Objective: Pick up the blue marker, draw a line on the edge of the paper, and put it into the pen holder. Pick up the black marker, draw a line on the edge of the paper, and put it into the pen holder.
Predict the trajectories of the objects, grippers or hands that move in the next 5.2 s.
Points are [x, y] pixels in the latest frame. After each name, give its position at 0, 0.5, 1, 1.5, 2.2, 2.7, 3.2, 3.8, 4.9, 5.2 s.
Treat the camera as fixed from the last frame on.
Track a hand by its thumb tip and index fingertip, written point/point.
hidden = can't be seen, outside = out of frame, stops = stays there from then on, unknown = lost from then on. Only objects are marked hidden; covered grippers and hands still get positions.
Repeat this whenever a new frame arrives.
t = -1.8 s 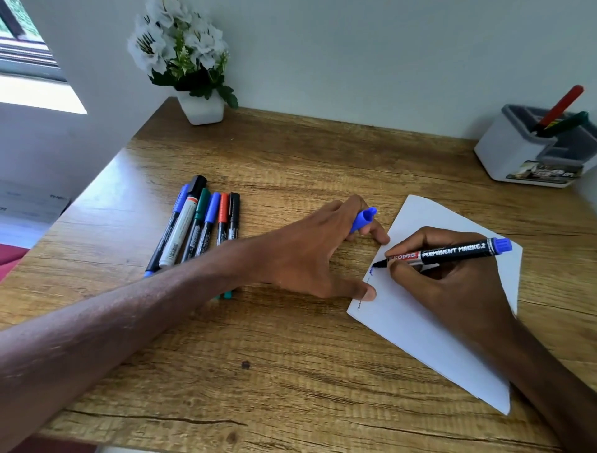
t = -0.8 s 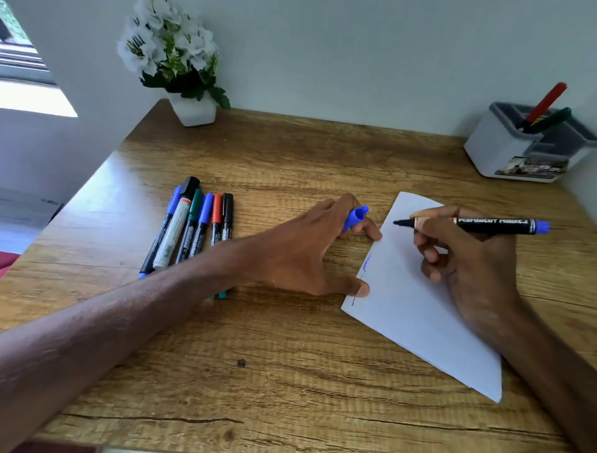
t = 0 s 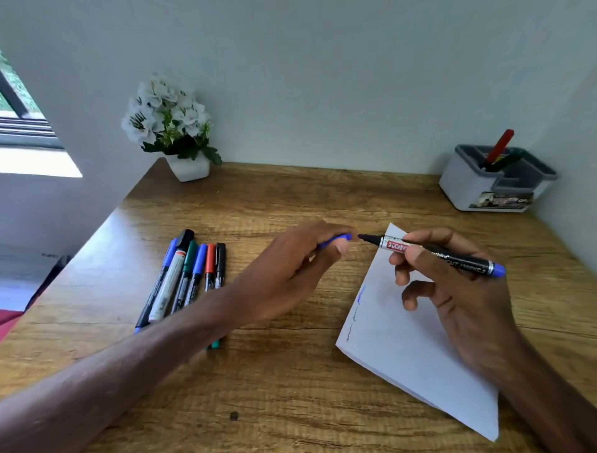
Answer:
thick blue permanent marker: [435, 255] [428, 263] [418, 265] [422, 275] [461, 221] [541, 94] [491, 146] [486, 161] stops
blue marker cap: [336, 240] [354, 248] [360, 260] [362, 282] [464, 174] [574, 63] [499, 122] [487, 159] stops
slim black marker: [219, 280] [219, 280] [219, 280] [219, 280] hidden hidden hidden hidden [214, 297] [249, 297]
black marker cap: [221, 256] [221, 256] [221, 256] [221, 256] [221, 256] [221, 256] [221, 256] [221, 256] [220, 252] [245, 248]
left hand: [342, 242]/[357, 235] [345, 248]/[371, 230] [355, 253]/[366, 268] [363, 267]/[367, 301] [498, 183]/[475, 195] [381, 209]/[380, 214] [383, 209]/[369, 217] [383, 207]/[371, 217] [202, 190]/[201, 203] [227, 200]/[227, 204]
right hand: [417, 254]/[402, 243] [408, 261]/[399, 249] [394, 271]/[390, 250] [400, 285]/[397, 263] [456, 224]/[456, 206] [541, 93]/[588, 41] [496, 124]/[498, 117] [466, 146]/[488, 119] [234, 278]/[203, 272] [243, 265]/[248, 270]

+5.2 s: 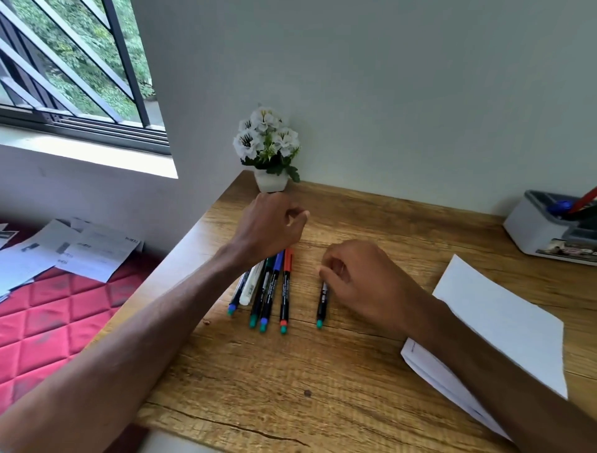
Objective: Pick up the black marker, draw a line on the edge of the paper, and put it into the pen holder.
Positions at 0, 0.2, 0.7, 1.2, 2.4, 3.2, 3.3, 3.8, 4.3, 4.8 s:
slim black marker: [323, 297] [343, 289] [402, 259] [449, 285] [529, 275] [506, 307] [507, 308] [501, 309] stops
black marker cap: [314, 257] [328, 257] [367, 258] [413, 279] [417, 287] [424, 292] stops
left hand: [309, 212]/[306, 216] [321, 221]/[319, 225] [373, 256]/[380, 247] [405, 292]/[414, 277] [433, 339]/[429, 298] [437, 345]/[430, 304] [437, 346]/[429, 305] [434, 347]/[422, 308] stops
right hand: [319, 269]/[322, 274] [327, 276]/[335, 265] [391, 262]/[378, 256] [430, 293]/[418, 277] [488, 253]/[466, 257] [447, 311]/[444, 311] [448, 313]/[444, 313] [441, 314]/[440, 314] [443, 311]/[439, 309] [444, 307]/[442, 308]

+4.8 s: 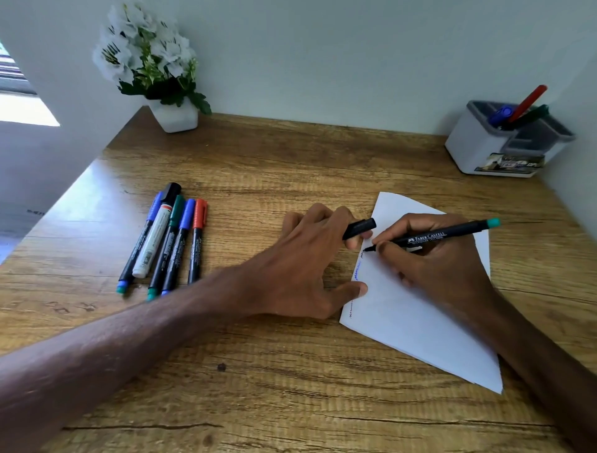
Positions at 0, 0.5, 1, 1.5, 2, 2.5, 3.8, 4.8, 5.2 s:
slim black marker: [432, 235] [434, 233] [434, 230] [459, 215] [471, 217] [464, 217] [466, 204] [533, 169] outside
black marker cap: [360, 227] [359, 227] [360, 228] [346, 203] [362, 210] [365, 210] [392, 214] [558, 125] outside
left hand: [365, 287]/[354, 246] [365, 286]/[355, 243] [367, 287]/[356, 243] [342, 200]/[335, 227] [342, 203]/[347, 224] [343, 202]/[351, 218] [381, 201]/[389, 214] [496, 136]/[473, 149] [404, 184]/[388, 186]
right hand: [379, 243]/[376, 244] [382, 239]/[379, 240] [383, 233]/[379, 237] [409, 210]/[398, 200] [426, 215]/[407, 209] [418, 215]/[416, 214] [407, 205]/[390, 200] [502, 165]/[530, 131] [587, 75]/outside

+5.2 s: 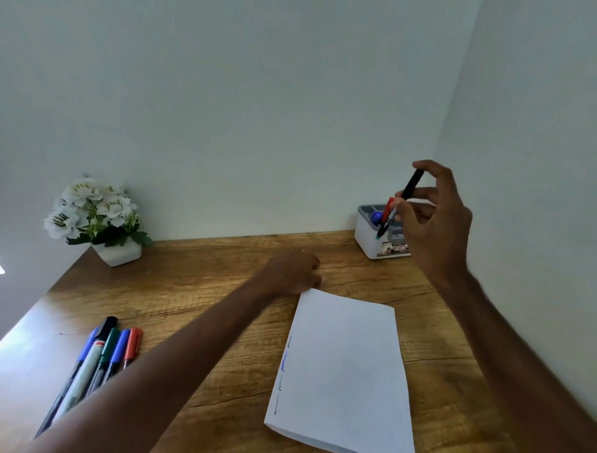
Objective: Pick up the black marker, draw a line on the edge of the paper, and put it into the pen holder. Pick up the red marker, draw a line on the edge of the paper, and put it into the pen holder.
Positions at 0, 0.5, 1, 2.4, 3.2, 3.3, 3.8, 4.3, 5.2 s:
slim black marker: [400, 204] [393, 193] [379, 214] stops
black marker cap: [413, 182] [403, 175] [382, 203] stops
slim red marker: [129, 356] [129, 356] [129, 356] [129, 356] [183, 369] [188, 366] [214, 348] [277, 285] [319, 296]
red marker cap: [133, 343] [133, 343] [133, 343] [133, 343] [198, 331] [202, 329] [204, 311] [258, 269] [299, 295]
bunch of blue, white and green markers: [90, 369] [90, 369] [90, 369] [90, 369] [90, 369] [90, 382] [137, 352] [141, 335] [141, 335]
left hand: [321, 278]/[308, 282] [325, 277]/[311, 276] [325, 276]/[308, 276] [159, 266]/[166, 263] [116, 328]/[78, 339] [117, 354]/[77, 349] [174, 327]/[143, 305] [243, 294]/[233, 252] [281, 303]/[289, 288]
right hand: [397, 199]/[419, 163] [398, 185]/[405, 160] [399, 201]/[390, 193] [165, 368]/[144, 360] [161, 360]/[173, 353] [167, 360]/[178, 352] [201, 347]/[197, 334] [269, 284]/[255, 294] [294, 295]/[290, 287]

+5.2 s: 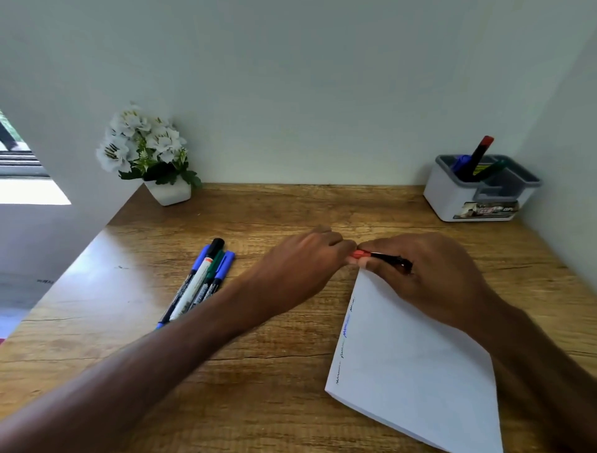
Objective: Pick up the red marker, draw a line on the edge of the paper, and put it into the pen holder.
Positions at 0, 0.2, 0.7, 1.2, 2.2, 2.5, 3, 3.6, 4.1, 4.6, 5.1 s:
slim red marker: [386, 259] [389, 255] [428, 229] [420, 250] [409, 275] [410, 273] [408, 277] [406, 276] [405, 277] [408, 272] [446, 243]
red marker cap: [359, 254] [354, 250] [336, 230] [336, 236] [340, 247] stops
left hand: [340, 262]/[351, 245] [345, 254]/[348, 238] [341, 235]/[333, 245] [353, 314]/[343, 248] [353, 314]/[343, 261] [353, 314]/[344, 259] [351, 315]/[347, 258] [350, 313]/[344, 260] [354, 314]/[347, 258] [352, 314]/[342, 261] [352, 317]/[344, 267]
right hand: [361, 255]/[354, 245] [385, 247]/[376, 244] [405, 224]/[390, 220] [389, 250]/[380, 244] [371, 285]/[363, 283] [371, 283]/[365, 281] [369, 291]/[361, 294] [369, 288]/[360, 289] [367, 289]/[358, 290] [369, 282]/[363, 284] [403, 241]/[405, 234]

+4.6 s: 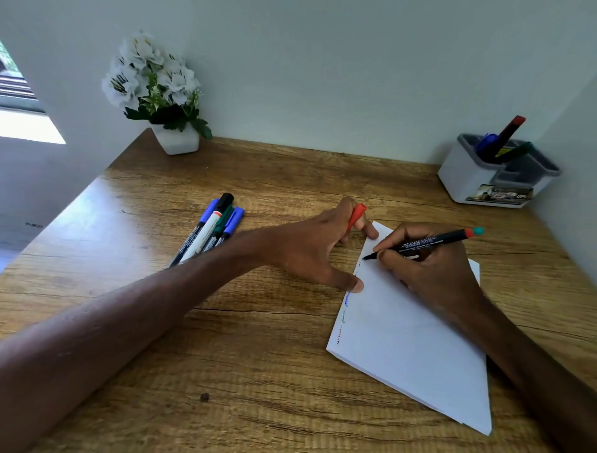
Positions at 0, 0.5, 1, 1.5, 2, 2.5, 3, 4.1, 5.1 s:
slim red marker: [424, 244] [469, 217] [469, 207] [462, 213] [440, 216] [442, 222] [432, 203] outside outside
red marker cap: [356, 214] [358, 216] [358, 187] [374, 204] [386, 214] [392, 217] [405, 176] outside outside
left hand: [361, 280]/[356, 228] [360, 283]/[357, 234] [348, 189]/[354, 206] [358, 209]/[381, 203] [368, 211]/[386, 205] [375, 212]/[393, 212] [401, 178]/[394, 182] [423, 217]/[413, 211] [410, 218]/[398, 221]
right hand: [381, 252]/[376, 252] [422, 213]/[426, 206] [445, 197]/[432, 191] [432, 209]/[424, 208] [412, 216]/[407, 214] [403, 225]/[402, 208] [424, 215]/[428, 191] outside [497, 168]/[517, 147]

